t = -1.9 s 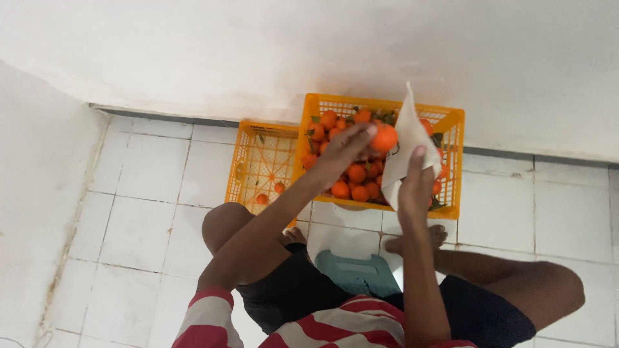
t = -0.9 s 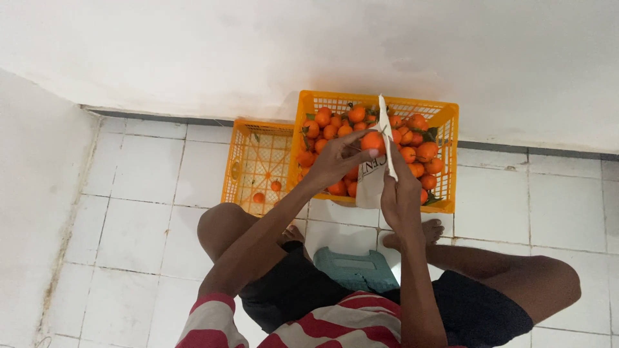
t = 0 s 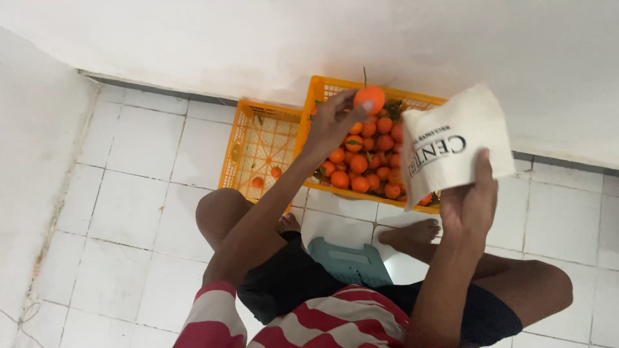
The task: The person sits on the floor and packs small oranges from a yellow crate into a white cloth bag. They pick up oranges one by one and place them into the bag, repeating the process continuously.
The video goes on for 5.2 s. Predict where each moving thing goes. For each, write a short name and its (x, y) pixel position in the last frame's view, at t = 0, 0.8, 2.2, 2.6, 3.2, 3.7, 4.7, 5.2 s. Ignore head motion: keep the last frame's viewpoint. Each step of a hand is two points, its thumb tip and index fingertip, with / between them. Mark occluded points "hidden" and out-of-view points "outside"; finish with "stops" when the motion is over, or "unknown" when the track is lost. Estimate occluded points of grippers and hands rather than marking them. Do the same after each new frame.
small orange with stem: (369, 100) (384, 128) (388, 147) (389, 155) (371, 111) (386, 144) (362, 130) (371, 140)
white printed cloth bag: (455, 145) (387, 148) (389, 145) (389, 142) (386, 140) (388, 143) (374, 144) (380, 146)
left hand: (372, 107)/(369, 93) (389, 141)/(384, 116) (391, 162)/(388, 132) (390, 169)/(390, 141) (376, 118)/(364, 100) (387, 158)/(387, 132) (372, 141)/(365, 122) (379, 153)/(374, 129)
right hand: (492, 149)/(476, 138) (401, 155)/(386, 147) (415, 150)/(394, 138) (412, 136)/(396, 144) (404, 114)/(389, 129) (402, 149)/(383, 144) (378, 155)/(378, 130) (381, 154)/(385, 131)

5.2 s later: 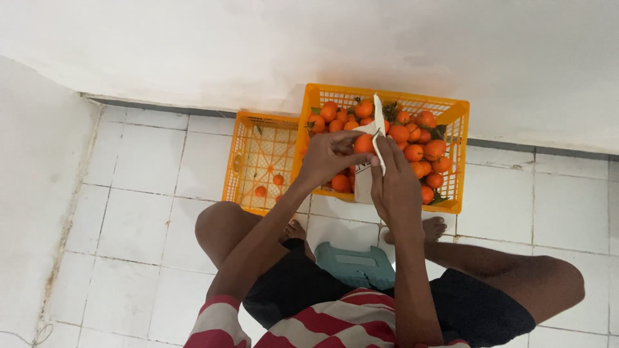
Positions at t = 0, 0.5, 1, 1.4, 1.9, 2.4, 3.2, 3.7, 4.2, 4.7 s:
small orange with stem: (365, 145) (360, 134) (372, 142) (376, 143) (386, 152) (377, 149) (375, 148) (379, 155) (380, 164) (375, 151)
white printed cloth bag: (373, 150) (370, 148) (375, 153) (374, 159) (378, 164) (375, 158) (370, 154) (375, 161) (379, 155) (378, 155)
left hand: (373, 157)/(367, 133) (367, 149)/(360, 124) (376, 156)/(368, 128) (378, 159)/(371, 128) (383, 165)/(386, 136) (380, 162)/(380, 133) (378, 164)/(376, 131) (385, 171)/(379, 137) (383, 182)/(380, 147) (381, 166)/(376, 135)
right hand: (374, 158)/(377, 135) (389, 156)/(367, 150) (391, 136)/(378, 132) (403, 151)/(375, 138) (409, 150)/(381, 141) (388, 158)/(393, 131) (394, 152)/(382, 134) (394, 161)/(379, 156) (396, 171)/(381, 157) (394, 168)/(376, 162)

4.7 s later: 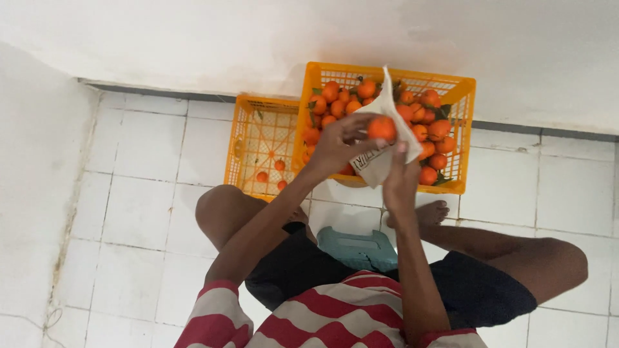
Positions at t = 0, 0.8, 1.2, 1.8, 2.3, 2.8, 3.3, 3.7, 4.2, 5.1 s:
small orange with stem: (381, 130) (380, 128) (381, 128) (393, 148) (380, 126) (367, 114) (379, 133) (377, 129) (384, 141) (369, 124)
white printed cloth bag: (384, 133) (386, 140) (385, 138) (396, 141) (387, 142) (379, 140) (385, 140) (383, 141) (383, 134) (378, 142)
left hand: (387, 145)/(382, 113) (383, 142)/(378, 113) (386, 142)/(379, 113) (394, 165)/(394, 132) (386, 139)/(380, 113) (371, 123)/(360, 103) (379, 149)/(377, 120) (379, 143)/(370, 114) (383, 158)/(381, 129) (371, 136)/(366, 113)
right hand: (401, 146)/(382, 142) (409, 135)/(394, 131) (401, 132)/(386, 137) (420, 137)/(404, 131) (403, 143)/(383, 142) (395, 141)/(381, 140) (403, 147)/(400, 130) (406, 142)/(388, 134) (404, 140)/(386, 144) (388, 151)/(371, 152)

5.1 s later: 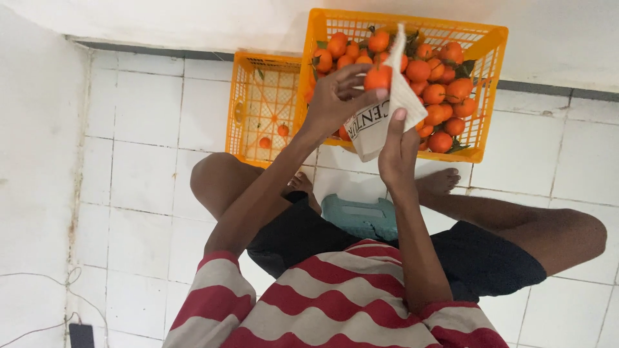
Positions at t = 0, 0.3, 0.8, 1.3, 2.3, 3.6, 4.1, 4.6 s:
small orange with stem: (378, 79) (376, 71) (382, 83) (398, 104) (378, 72) (379, 81) (399, 105) (387, 85)
white printed cloth bag: (388, 102) (387, 103) (388, 101) (408, 84) (408, 95) (387, 100) (399, 91) (397, 96)
left hand: (380, 95)/(375, 66) (377, 84)/(371, 60) (386, 97)/(380, 69) (398, 124)/(398, 85) (382, 85)/(372, 60) (386, 96)/(382, 65) (399, 122)/(399, 87) (392, 101)/(388, 64)
right hand: (400, 112)/(379, 113) (408, 110)/(393, 92) (407, 107)/(382, 97) (434, 94)/(401, 93) (439, 97)/(415, 100) (406, 102)/(389, 92) (431, 91)/(403, 83) (408, 82)/(399, 98)

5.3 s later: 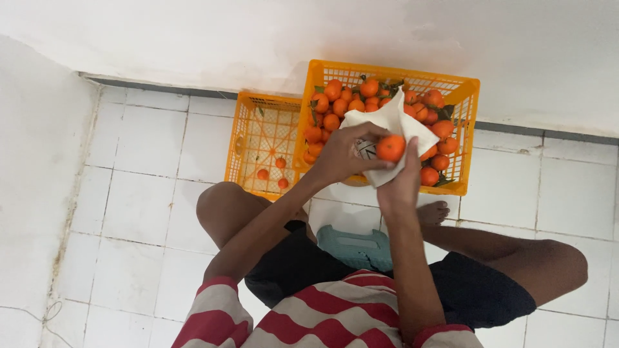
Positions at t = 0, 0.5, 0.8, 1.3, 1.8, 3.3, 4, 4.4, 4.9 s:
small orange with stem: (391, 148) (389, 146) (379, 125) (373, 136) (367, 124) (375, 128) (363, 134) (368, 127) (373, 119)
white printed cloth bag: (389, 136) (382, 145) (377, 144) (378, 139) (370, 143) stops
left hand: (392, 168)/(392, 134) (389, 164)/(391, 132) (383, 143)/(381, 111) (378, 150)/(377, 119) (372, 139)/(371, 108) (377, 127)/(381, 108) (369, 100)/(380, 137) (361, 103)/(372, 126) (373, 121)/(372, 93)
right hand: (417, 136)/(390, 129) (415, 127)/(384, 123) (398, 121)/(392, 116) (384, 144)/(388, 112) (383, 150)/(381, 116) (392, 149)/(394, 113) (386, 150)/(377, 119) (390, 151)/(384, 118) (390, 152)/(388, 121)

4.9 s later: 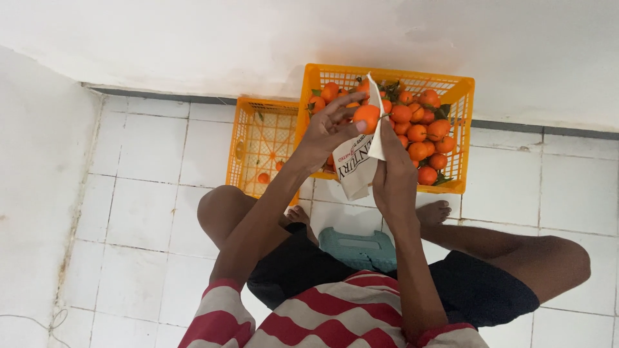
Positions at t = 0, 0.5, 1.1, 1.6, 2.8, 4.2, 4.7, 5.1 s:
small orange with stem: (367, 119) (361, 120) (377, 140) (377, 141) (385, 140) (387, 139) (381, 143) (378, 147)
white printed cloth bag: (364, 144) (360, 143) (368, 135) (370, 133) (369, 146) (378, 138) (372, 132) (369, 137)
left hand: (367, 121)/(365, 93) (368, 134)/(359, 108) (387, 157)/(381, 119) (385, 154)/(380, 123) (386, 158)/(386, 122) (390, 158)/(389, 120) (380, 161)/(385, 126) (378, 162)/(382, 130)
right hand: (385, 150)/(382, 120) (377, 150)/(376, 115) (389, 138)/(389, 113) (390, 139)/(388, 113) (404, 134)/(379, 127) (404, 133)/(410, 111) (399, 143)/(391, 115) (395, 148)/(382, 123)

